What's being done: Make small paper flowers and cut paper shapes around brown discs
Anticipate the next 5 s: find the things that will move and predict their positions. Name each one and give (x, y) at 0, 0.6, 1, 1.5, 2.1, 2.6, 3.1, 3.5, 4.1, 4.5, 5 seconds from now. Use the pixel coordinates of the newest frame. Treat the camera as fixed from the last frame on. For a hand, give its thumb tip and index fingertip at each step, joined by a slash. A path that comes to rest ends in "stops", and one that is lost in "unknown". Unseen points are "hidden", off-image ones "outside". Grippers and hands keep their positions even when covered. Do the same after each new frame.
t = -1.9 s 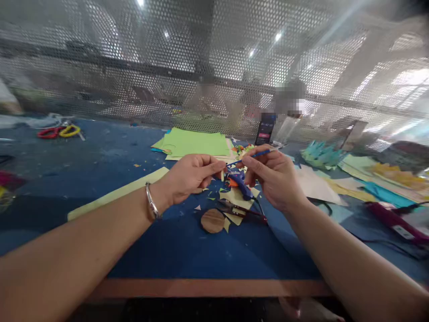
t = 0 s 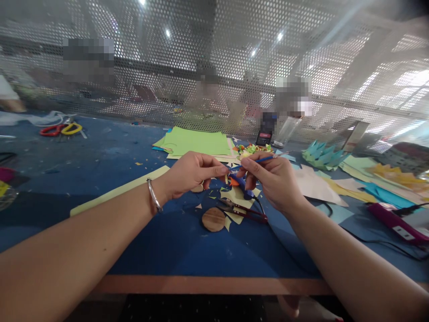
thin blue stick tool: (261, 160) (257, 161) (257, 162) (255, 166) (256, 166) (256, 167) (255, 168) (252, 170) (251, 168) (251, 168) (257, 164)
tiny pale yellow paper piece: (227, 175) (227, 180) (227, 178) (223, 179) (224, 181) (221, 182) (221, 183) (219, 186) (220, 183) (221, 181) (223, 178)
left hand: (232, 170)/(226, 179) (235, 178)/(229, 185) (231, 175)/(228, 179) (229, 178)/(222, 181) (229, 185)/(222, 182) (226, 178)/(221, 187) (224, 183)/(220, 184) (223, 188)/(217, 187) (224, 187)/(216, 179) (226, 188)/(216, 179) (227, 183)/(226, 179)
right hand: (241, 159)/(241, 170) (238, 163)/(241, 173) (237, 164)/(240, 174) (237, 165)/(238, 177) (237, 168)/(240, 176) (237, 171)/(239, 179) (234, 174)/(238, 179) (233, 175)/(236, 182) (232, 173)/(236, 182) (232, 171)/(237, 180) (237, 166)/(240, 176)

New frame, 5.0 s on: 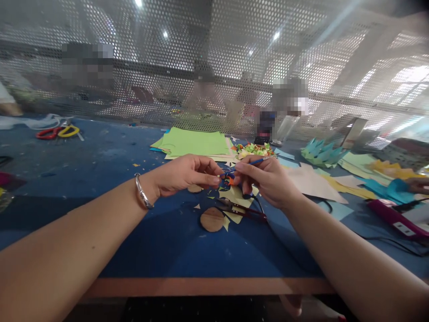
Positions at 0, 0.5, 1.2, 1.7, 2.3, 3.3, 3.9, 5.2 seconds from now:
thin blue stick tool: (254, 163) (258, 160) (262, 156) (260, 152) (280, 165) (272, 194) (272, 194) hidden
small green paper flower: hidden hidden hidden hidden hidden (204, 180) (204, 177) (225, 168)
tiny pale yellow paper piece: (221, 178) (219, 176) (219, 168) (216, 163) (221, 179) hidden hidden hidden
left hand: (225, 182)/(224, 178) (224, 185)/(223, 181) (221, 171)/(219, 171) (217, 164)/(218, 167) (224, 182)/(222, 180) (196, 172)/(200, 171) (197, 174)/(202, 176) (231, 178)/(229, 163)
right hand: (234, 165)/(238, 176) (236, 161)/(240, 173) (242, 155)/(244, 169) (252, 148)/(254, 161) (269, 164)/(289, 169) (260, 182)/(275, 185) (250, 166)/(261, 173) (231, 171)/(231, 176)

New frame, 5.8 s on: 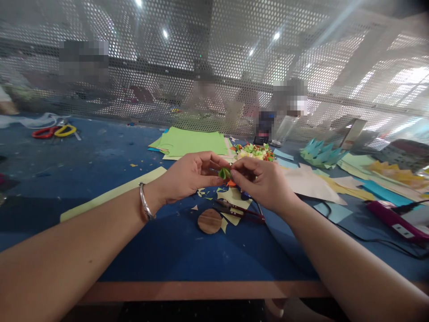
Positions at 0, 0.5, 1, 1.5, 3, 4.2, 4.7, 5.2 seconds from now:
small green paper flower: (225, 174) (224, 171) (222, 174) (222, 176) (218, 180) (222, 177) stops
left hand: (229, 182)/(230, 168) (229, 179)/(228, 163) (225, 178)/(231, 167) (225, 178)/(227, 170) (220, 177)/(217, 176) (218, 168)/(219, 168) (215, 175)/(222, 174) (222, 182)/(221, 175)
right hand: (232, 175)/(232, 178) (231, 176)/(230, 176) (230, 178)/(230, 179) (229, 179)/(228, 181) (226, 185)/(224, 184) (228, 185)/(228, 180) stops

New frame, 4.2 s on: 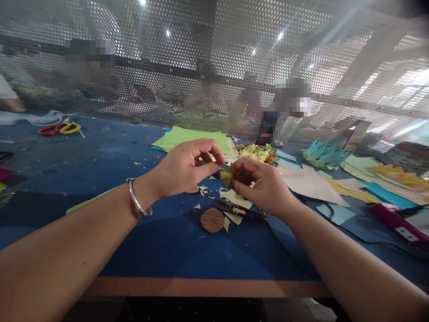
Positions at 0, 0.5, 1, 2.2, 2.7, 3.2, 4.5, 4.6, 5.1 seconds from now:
left hand: (222, 167)/(223, 167) (219, 174)/(226, 173) (225, 181)/(225, 174) (227, 183)/(225, 176) (229, 183)/(225, 176) (227, 184)/(224, 179) (224, 184)/(224, 177) (225, 183)/(224, 177) (228, 182)/(225, 177)
right hand: (232, 184)/(232, 179) (232, 183)/(232, 179) (230, 183)/(231, 180) (230, 184)/(230, 182) (230, 183)/(230, 181) (231, 184)/(230, 182) (230, 184)/(227, 181) (230, 184)/(227, 179) (230, 185)/(222, 183)

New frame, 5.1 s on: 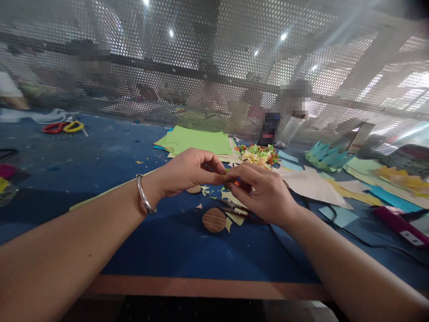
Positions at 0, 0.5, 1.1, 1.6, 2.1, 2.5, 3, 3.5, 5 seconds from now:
small green paper flower: (226, 178) (224, 180) (229, 173) (228, 162) stops
left hand: (231, 181)/(227, 177) (229, 184)/(228, 179) (229, 177)/(227, 169) (230, 170)/(225, 163) (229, 169)/(227, 166) (231, 172)/(228, 167) (229, 171)/(228, 167) (230, 172)/(229, 167) (226, 171)/(228, 169)
right hand: (233, 184)/(225, 182) (233, 185)/(226, 186) (234, 179)/(230, 169) (235, 172)/(233, 174) (237, 170)/(234, 173) (237, 171)/(235, 176) (238, 172)/(238, 177) (237, 171)/(237, 173) (236, 173)/(236, 171)

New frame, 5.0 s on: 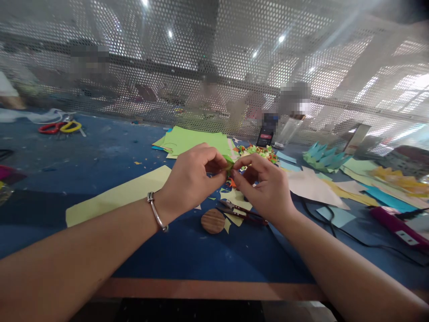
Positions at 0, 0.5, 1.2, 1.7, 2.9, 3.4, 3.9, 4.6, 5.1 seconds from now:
small green paper flower: (229, 165) (229, 162) (229, 161) (232, 160) (232, 164) (232, 165) (229, 168) (226, 171) (226, 173)
left hand: (225, 172)/(227, 170) (226, 169)/(225, 169) (228, 169)/(226, 169) (230, 172)/(230, 172) (232, 177)/(230, 171) (232, 179)/(229, 171) (226, 175)/(227, 172) (221, 175)/(222, 171) (217, 179)/(220, 176)
right hand: (235, 174)/(235, 173) (235, 171)/(235, 173) (235, 170)/(233, 174) (239, 170)/(239, 177) (237, 172)/(236, 180) (237, 174)/(236, 181) (234, 176)/(233, 182) (233, 179)/(230, 169) (233, 182)/(227, 174)

